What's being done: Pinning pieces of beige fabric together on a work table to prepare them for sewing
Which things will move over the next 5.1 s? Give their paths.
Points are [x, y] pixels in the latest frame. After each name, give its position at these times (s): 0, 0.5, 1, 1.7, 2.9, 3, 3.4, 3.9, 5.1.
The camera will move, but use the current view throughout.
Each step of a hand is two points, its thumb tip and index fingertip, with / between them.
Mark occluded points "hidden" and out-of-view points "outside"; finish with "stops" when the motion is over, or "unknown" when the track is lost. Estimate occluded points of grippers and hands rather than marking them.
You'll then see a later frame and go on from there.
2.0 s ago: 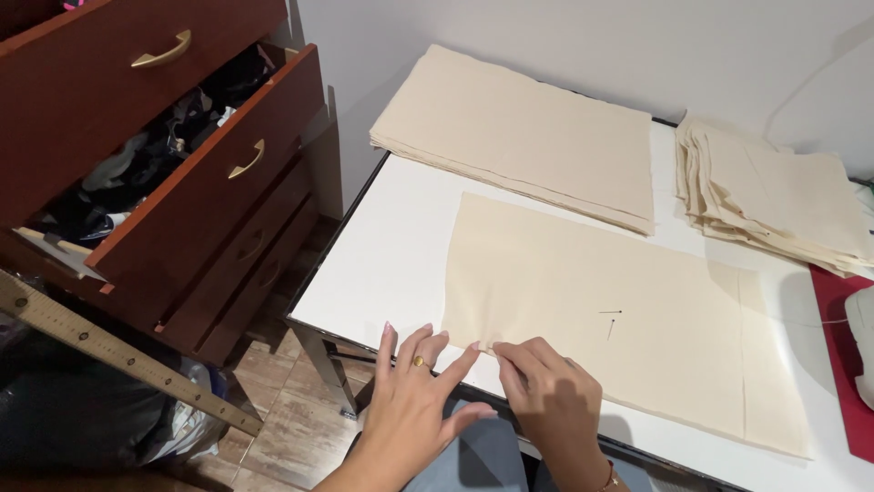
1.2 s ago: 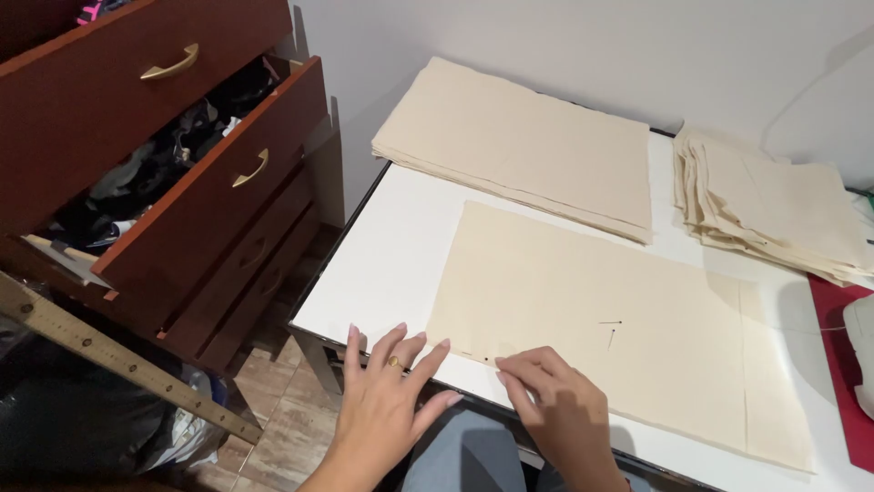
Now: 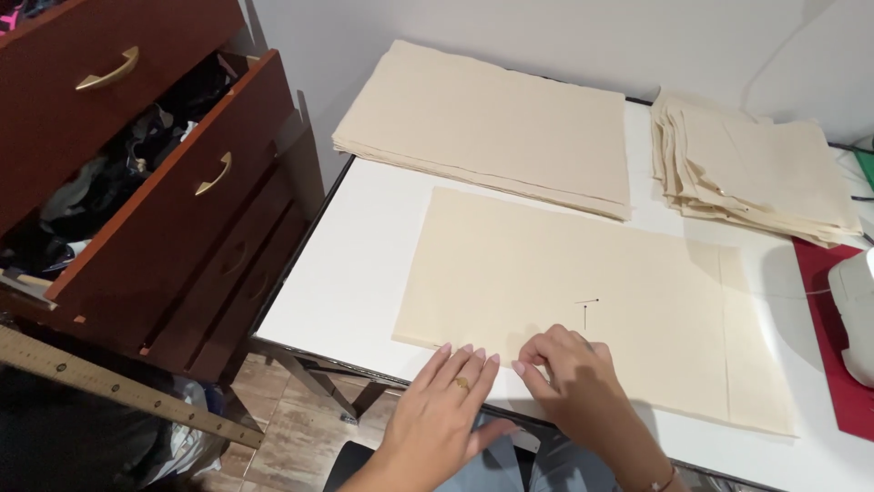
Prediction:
black-headed sewing pin: [587, 301] [587, 301] [587, 301] [587, 301] [587, 301] [587, 301] [587, 301] [587, 301] [614, 320]
left hand: [517, 424]/[495, 359] [526, 442]/[513, 363] [534, 447]/[519, 367] [559, 454]/[557, 375] [601, 475]/[595, 385] [604, 474]/[599, 386] [617, 486]/[601, 385] [634, 486]/[623, 393] [633, 480]/[624, 390]
right hand: [520, 367]/[527, 371] [540, 374]/[545, 382] [556, 378]/[561, 385] [578, 382]/[591, 392] [614, 391]/[620, 399] [617, 393]/[626, 400] [640, 399]/[645, 403] [658, 406]/[664, 412] [626, 319]/[627, 328]

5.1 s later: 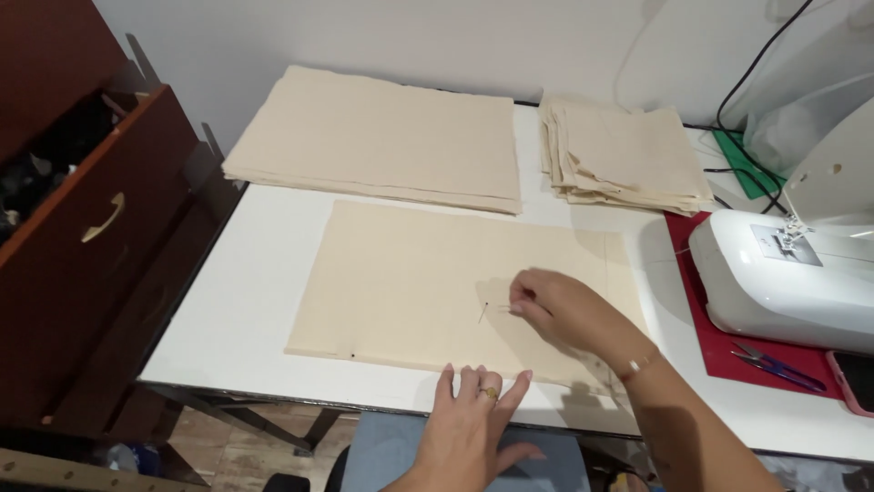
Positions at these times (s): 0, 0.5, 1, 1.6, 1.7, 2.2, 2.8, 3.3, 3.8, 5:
beige fabric piece: [472, 292] [474, 294] [471, 293] [472, 295] [470, 293] [476, 302] [474, 296] [408, 290] [405, 290] [416, 291]
black-headed sewing pin: [505, 307] [533, 373] [517, 376] [507, 377] [505, 376] [505, 375] [427, 372] stops
left hand: [540, 456]/[524, 373] [542, 450]/[525, 372] [518, 448]/[493, 381] [516, 450]/[493, 379] [515, 451]/[492, 388] [527, 459]/[503, 380] [497, 429]/[477, 391] [431, 410]/[412, 384] [484, 433]/[466, 382] [515, 459]/[492, 380]
right hand: [514, 305]/[517, 313] [542, 380]/[536, 376] [545, 388]/[533, 378] [536, 384]/[520, 379] [544, 381]/[521, 382] [530, 375]/[522, 377] [519, 399]/[507, 382] [479, 392]/[471, 373] [486, 382]/[488, 384] [528, 389]/[528, 392]

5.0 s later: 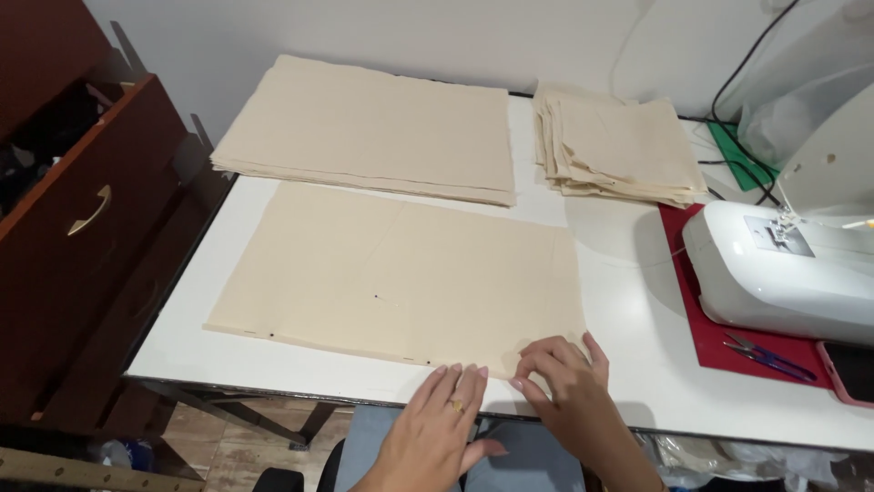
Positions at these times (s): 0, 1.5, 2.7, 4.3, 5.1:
black-headed sewing pin: [385, 301] [385, 301] [385, 301] hidden [600, 342]
left hand: [507, 449]/[484, 372] [559, 455]/[549, 383] [600, 472]/[574, 384] [583, 433]/[584, 383] [592, 451]/[582, 385]
right hand: [520, 380]/[521, 383] [566, 394]/[582, 393] [587, 387]/[604, 397] [464, 277]/[447, 271] [598, 348]/[591, 342]

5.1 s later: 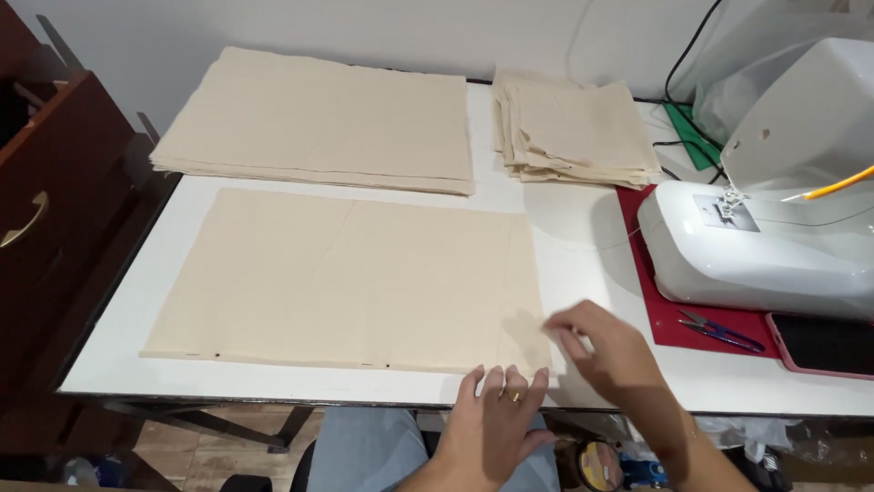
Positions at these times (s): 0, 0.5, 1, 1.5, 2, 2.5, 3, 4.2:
beige fabric piece: [362, 280] [364, 279] [365, 282] [365, 279] [369, 281] [371, 280] [393, 296] [422, 296]
black-headed sewing pin: [545, 329] [549, 374] [547, 374] [536, 369] [529, 366] [560, 362] [560, 362] hidden
left hand: [553, 436]/[541, 372] [555, 441]/[531, 381] [531, 437]/[507, 406] [524, 433]/[499, 404] [529, 435]/[498, 412] [525, 434]/[500, 405] [484, 432]/[481, 399] [401, 429]/[412, 394]
right hand: [552, 334]/[546, 329] [564, 382]/[552, 372] [560, 387]/[545, 374] [556, 377]/[534, 370] [532, 374]/[526, 365] [555, 391]/[546, 375] [584, 358]/[583, 338] [501, 300]/[492, 292]

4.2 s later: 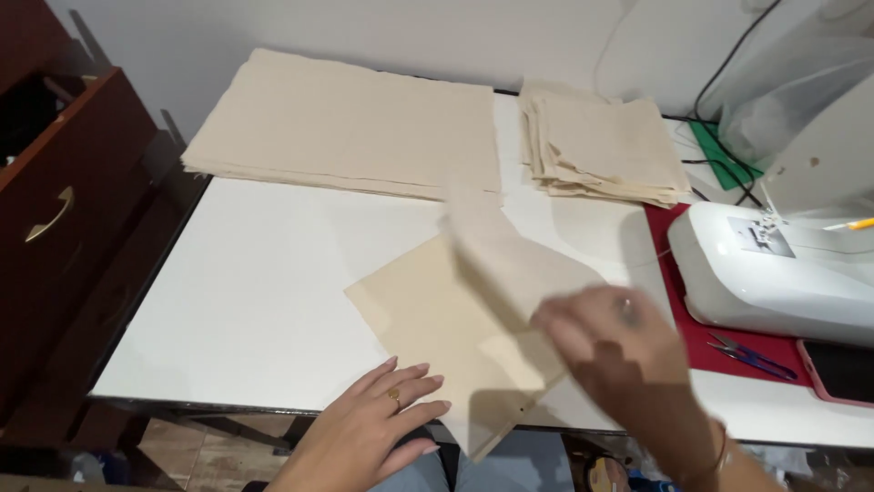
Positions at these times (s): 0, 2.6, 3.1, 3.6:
beige fabric piece: [471, 314] [590, 94] stops
beige fabric piece: [358, 126] [359, 120] [359, 110] [395, 113]
right hand: [550, 321]/[539, 312] [475, 157]/[474, 165] [475, 132]/[473, 138] [536, 153]/[531, 140]

